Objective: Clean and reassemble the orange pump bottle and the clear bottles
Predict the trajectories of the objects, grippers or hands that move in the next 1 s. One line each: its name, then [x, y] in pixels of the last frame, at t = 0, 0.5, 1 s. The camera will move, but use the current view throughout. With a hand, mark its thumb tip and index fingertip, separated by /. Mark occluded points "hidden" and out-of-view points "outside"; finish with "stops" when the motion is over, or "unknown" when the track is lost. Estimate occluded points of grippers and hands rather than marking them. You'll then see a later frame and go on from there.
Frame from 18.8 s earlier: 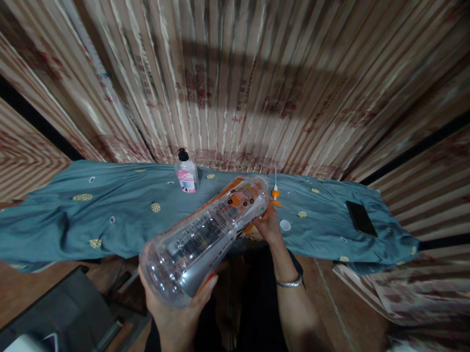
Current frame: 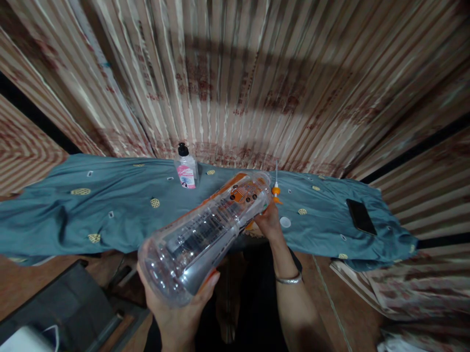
left hand: [218, 268]/[153, 241] [209, 260]/[147, 235] unknown

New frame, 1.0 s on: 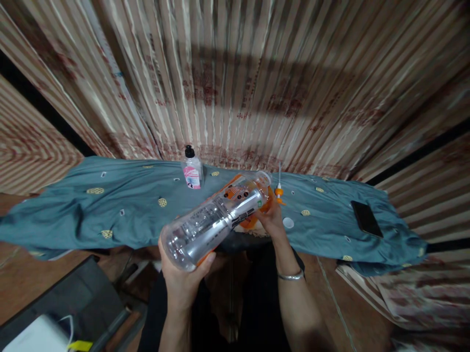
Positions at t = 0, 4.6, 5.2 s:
orange bottle: [265, 199] hidden [250, 199]
orange pump head with tube: [279, 191] [281, 186] [435, 232]
right hand: [246, 206]/[256, 189] [280, 196]/[273, 192] [429, 233]/[438, 213]

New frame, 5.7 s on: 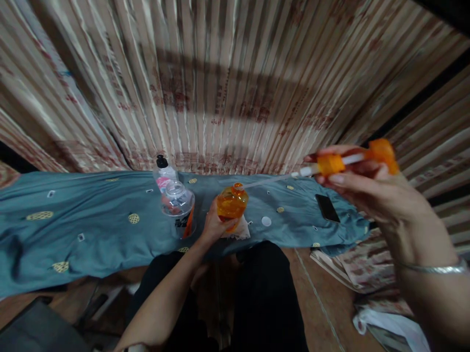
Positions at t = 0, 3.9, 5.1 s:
orange pump head with tube: [330, 164] [243, 181] [242, 180]
right hand: [318, 181]/[316, 158] [237, 200]/[234, 188] [237, 199]/[234, 183]

